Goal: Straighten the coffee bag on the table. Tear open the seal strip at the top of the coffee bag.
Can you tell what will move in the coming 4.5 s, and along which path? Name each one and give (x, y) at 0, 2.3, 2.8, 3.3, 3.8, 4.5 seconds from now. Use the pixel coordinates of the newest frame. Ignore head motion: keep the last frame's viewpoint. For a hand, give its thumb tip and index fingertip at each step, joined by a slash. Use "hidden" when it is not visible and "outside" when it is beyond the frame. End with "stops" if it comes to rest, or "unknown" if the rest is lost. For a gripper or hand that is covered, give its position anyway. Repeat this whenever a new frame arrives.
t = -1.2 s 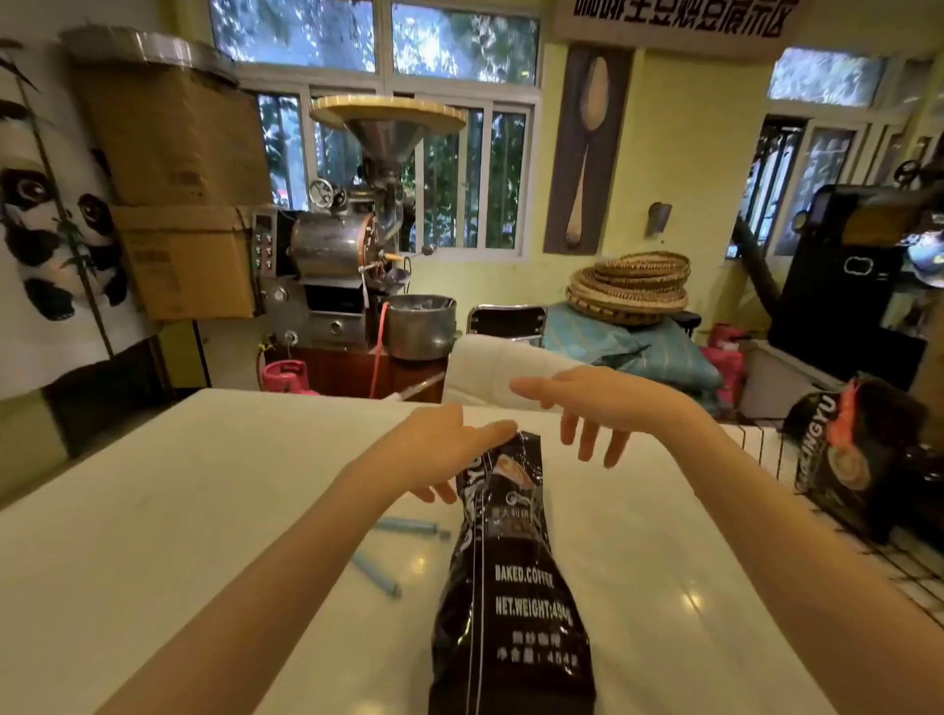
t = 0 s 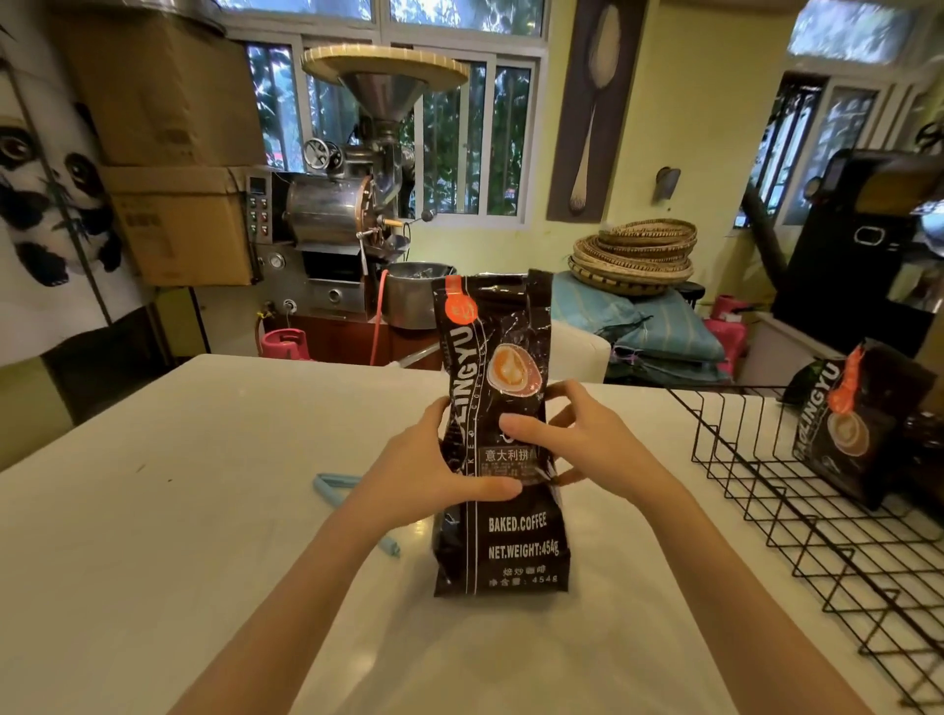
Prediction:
black coffee bag: (501, 460) (502, 431) (516, 432) (509, 433) (508, 436) (500, 426)
left hand: (519, 478)/(473, 389) (474, 391)/(463, 384) (518, 404)/(481, 383) (458, 387)/(470, 404) (471, 402)/(463, 430) (451, 401)/(455, 425)
right hand: (500, 419)/(531, 394) (432, 332)/(450, 319) (442, 291)/(484, 308) (420, 299)/(445, 288) (404, 263)/(443, 280) (507, 456)/(516, 424)

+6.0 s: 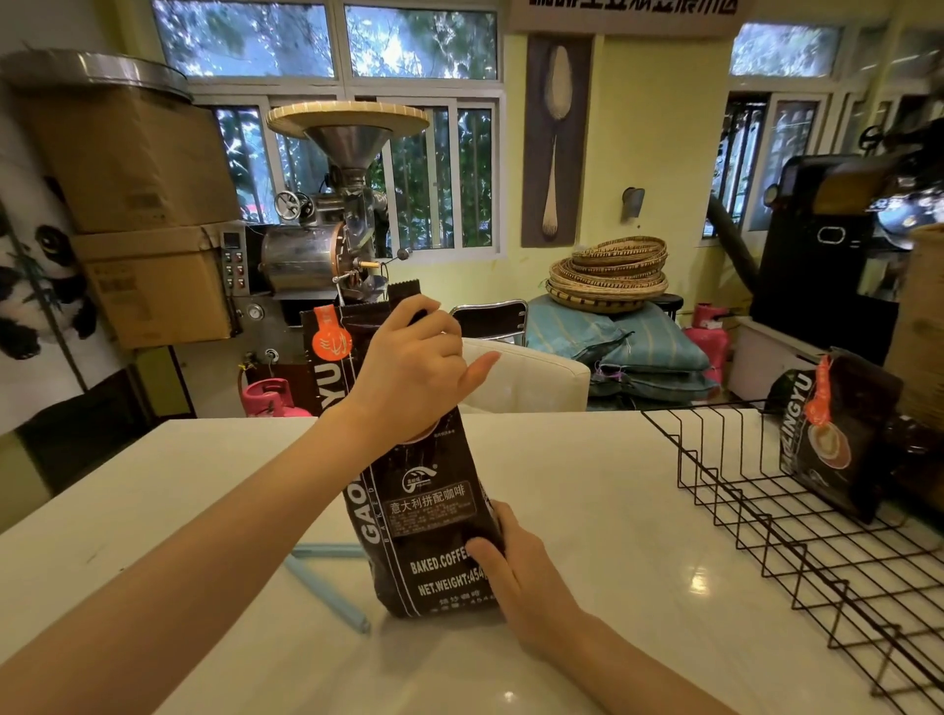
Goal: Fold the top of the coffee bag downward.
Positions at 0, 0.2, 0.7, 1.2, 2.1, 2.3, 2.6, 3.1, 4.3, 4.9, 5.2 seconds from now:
black coffee bag: (417, 486) (415, 490) (422, 500) (426, 503) (444, 495) (447, 499) (444, 497) (452, 499) (448, 513) stops
left hand: (494, 337)/(459, 358) (492, 345)/(462, 369) (531, 368)/(475, 379) (523, 354)/(469, 381) (426, 440)/(420, 426) (426, 443)/(417, 430) (395, 412)/(406, 406) (400, 409)/(404, 400) (404, 395)/(409, 384) (401, 398)/(414, 394) (397, 399)/(412, 393)
right hand: (457, 538)/(453, 512) (491, 483)/(451, 498) (482, 480)/(437, 506) (485, 483)/(462, 515) (451, 467)/(452, 431) (464, 461)/(461, 436) (481, 434)/(472, 401) (488, 418)/(483, 398) (479, 407)/(472, 377) (465, 406)/(462, 394) (470, 405)/(468, 390)

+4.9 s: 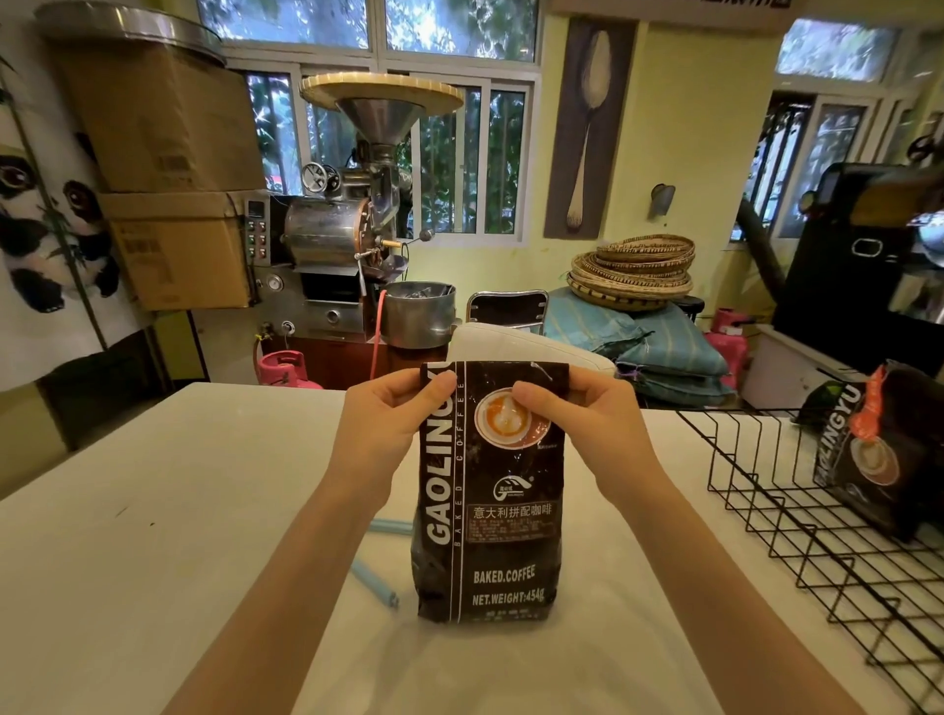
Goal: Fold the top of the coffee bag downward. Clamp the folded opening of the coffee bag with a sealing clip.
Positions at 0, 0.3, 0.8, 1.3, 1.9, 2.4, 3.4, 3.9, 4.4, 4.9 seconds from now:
light blue sealing clip: (378, 557) (378, 557) (363, 545) (384, 400) (488, 391) (505, 384) (531, 391) (531, 396) (512, 396) (522, 389)
left hand: (450, 376)/(462, 373) (446, 376)/(461, 372) (319, 548)/(351, 532) (333, 420)/(344, 411) (440, 391)/(432, 355) (450, 389)/(450, 340) (557, 392)/(545, 377) (555, 390)/(563, 367) (496, 521)/(453, 434) (489, 521)/(466, 444)
right hand: (516, 389)/(514, 377) (520, 388)/(519, 373) (514, 385)/(511, 372) (523, 388)/(516, 376) (529, 394)/(528, 376) (597, 352)/(558, 319) (572, 393)/(575, 379) (570, 398)/(583, 389) (576, 409)/(572, 375) (519, 536)/(537, 478)

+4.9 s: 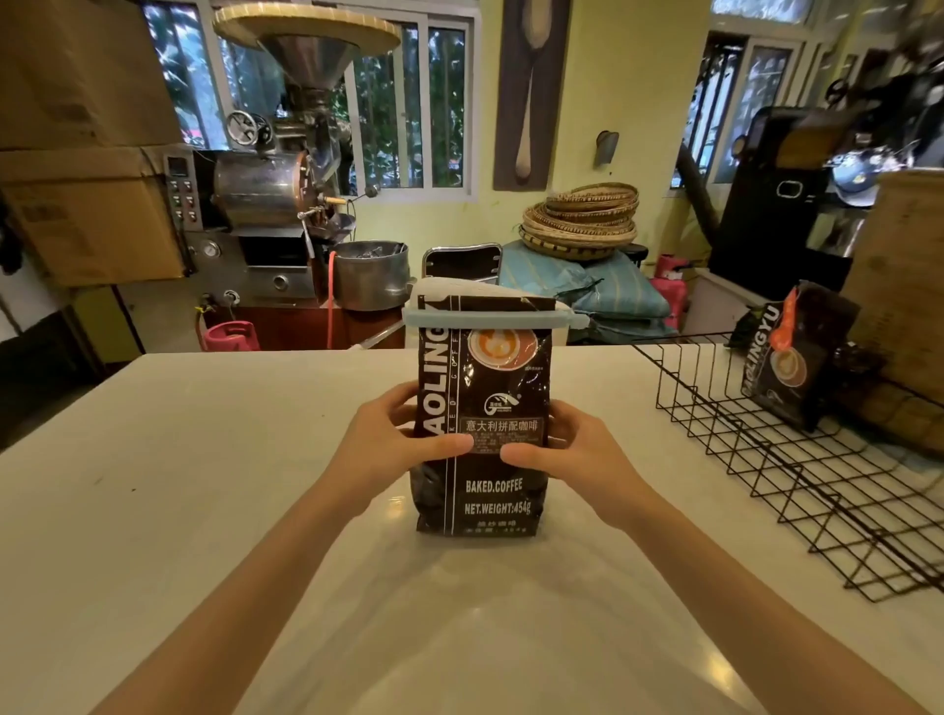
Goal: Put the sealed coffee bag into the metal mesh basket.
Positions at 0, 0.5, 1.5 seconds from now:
black coffee bag: (482, 417) (709, 301) outside
light blue sealing clip: (494, 320) (761, 180) outside
left hand: (472, 441)/(444, 379) (685, 320)/(642, 260) outside
right hand: (499, 452)/(510, 404) (728, 346)/(743, 299) outside

